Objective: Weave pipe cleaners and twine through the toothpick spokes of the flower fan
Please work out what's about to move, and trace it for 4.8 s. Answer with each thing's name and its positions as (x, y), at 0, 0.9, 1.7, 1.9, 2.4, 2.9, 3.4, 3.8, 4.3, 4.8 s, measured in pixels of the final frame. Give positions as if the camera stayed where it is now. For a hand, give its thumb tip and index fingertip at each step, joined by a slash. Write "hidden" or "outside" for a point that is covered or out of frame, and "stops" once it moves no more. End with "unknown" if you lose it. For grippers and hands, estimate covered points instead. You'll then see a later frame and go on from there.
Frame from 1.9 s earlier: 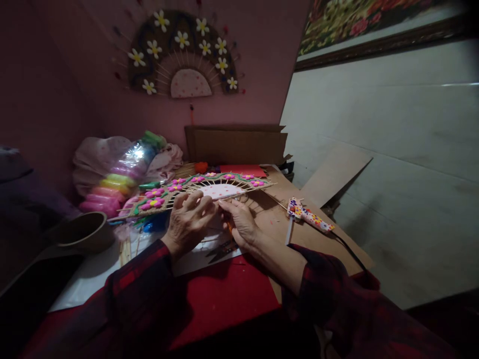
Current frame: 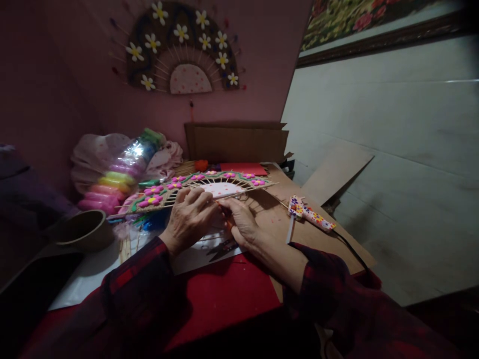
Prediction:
left hand: (217, 208)/(218, 208) (212, 200)/(212, 203) (215, 206)/(214, 209) (215, 207)/(216, 208) (213, 205)/(215, 205) (209, 207)/(214, 207) (207, 208)/(215, 207) (209, 209)/(216, 207) (206, 207)/(211, 208) (205, 200)/(208, 202)
right hand: (221, 202)/(221, 203) (219, 202)/(221, 207) (220, 197)/(219, 208) (220, 196)/(219, 206) (220, 191)/(218, 200) unknown

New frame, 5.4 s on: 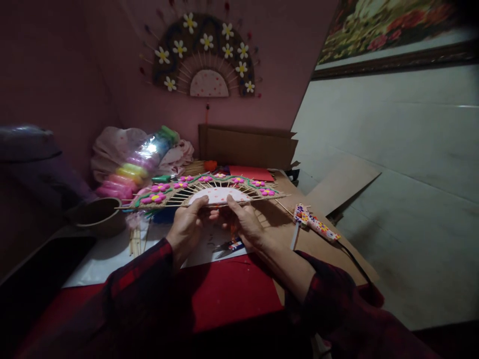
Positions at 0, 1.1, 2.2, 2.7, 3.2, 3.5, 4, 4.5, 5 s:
right hand: (227, 197)/(221, 198) (220, 214)/(219, 210) (226, 208)/(229, 206) (221, 216)/(220, 207) (225, 212)/(223, 210) (224, 212)/(226, 208) stops

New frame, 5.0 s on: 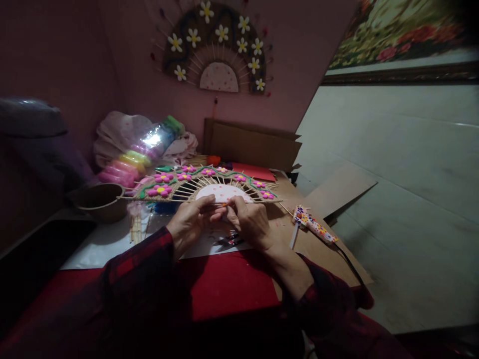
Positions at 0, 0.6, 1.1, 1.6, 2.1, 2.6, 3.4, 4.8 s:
right hand: (229, 206)/(231, 205) (228, 208)/(229, 206) (227, 209)/(227, 206) (228, 208)/(225, 203) (229, 210)/(228, 207) (228, 211)/(228, 210) (227, 212)/(228, 212) (254, 197)/(251, 200)

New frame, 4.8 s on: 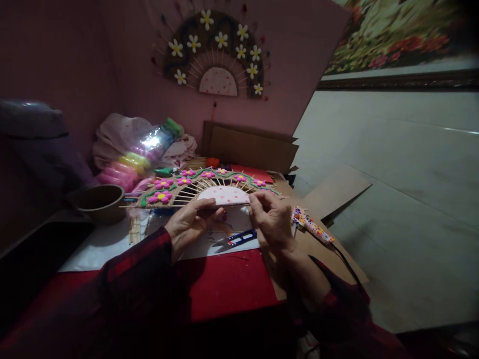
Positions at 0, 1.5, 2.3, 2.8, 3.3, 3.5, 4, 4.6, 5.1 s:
floral-patterned hot glue gun: (310, 224) (318, 209) (241, 226) (235, 229) stops
right hand: (253, 198)/(250, 201) (316, 222)/(311, 220) (250, 237)/(243, 228) (247, 235)/(242, 228) (248, 235)/(240, 228) (247, 235)/(240, 229) (245, 235)/(239, 228) (246, 234)/(240, 231) (247, 233)/(242, 231)

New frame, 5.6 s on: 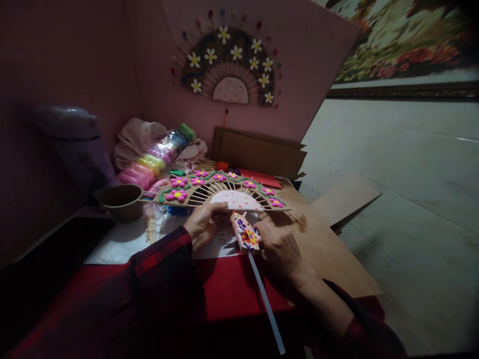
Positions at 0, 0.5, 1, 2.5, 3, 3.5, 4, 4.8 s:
floral-patterned hot glue gun: (246, 232) (249, 233) (249, 233) (247, 232) (241, 232) (244, 232) (252, 231) (260, 231)
right hand: (258, 236)/(256, 236) (260, 236)/(258, 235) (261, 237)/(259, 235) (261, 236)/(259, 237) (258, 235)/(253, 236) (259, 235)/(255, 236) (265, 237)/(262, 235) (273, 237)/(267, 232)

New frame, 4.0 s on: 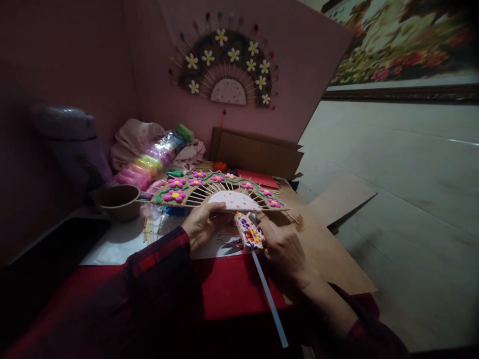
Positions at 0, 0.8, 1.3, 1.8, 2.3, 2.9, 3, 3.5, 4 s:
floral-patterned hot glue gun: (250, 231) (258, 231) (260, 231) (263, 230) (265, 229) (261, 230) (262, 230) (272, 228) (315, 213)
right hand: (263, 237)/(260, 235) (270, 237)/(265, 231) (270, 236)/(268, 234) (275, 237)/(274, 237) (277, 237)/(276, 238) (272, 236)/(272, 238) (273, 236)/(273, 238) (276, 236)/(274, 227) (311, 220)/(313, 212)

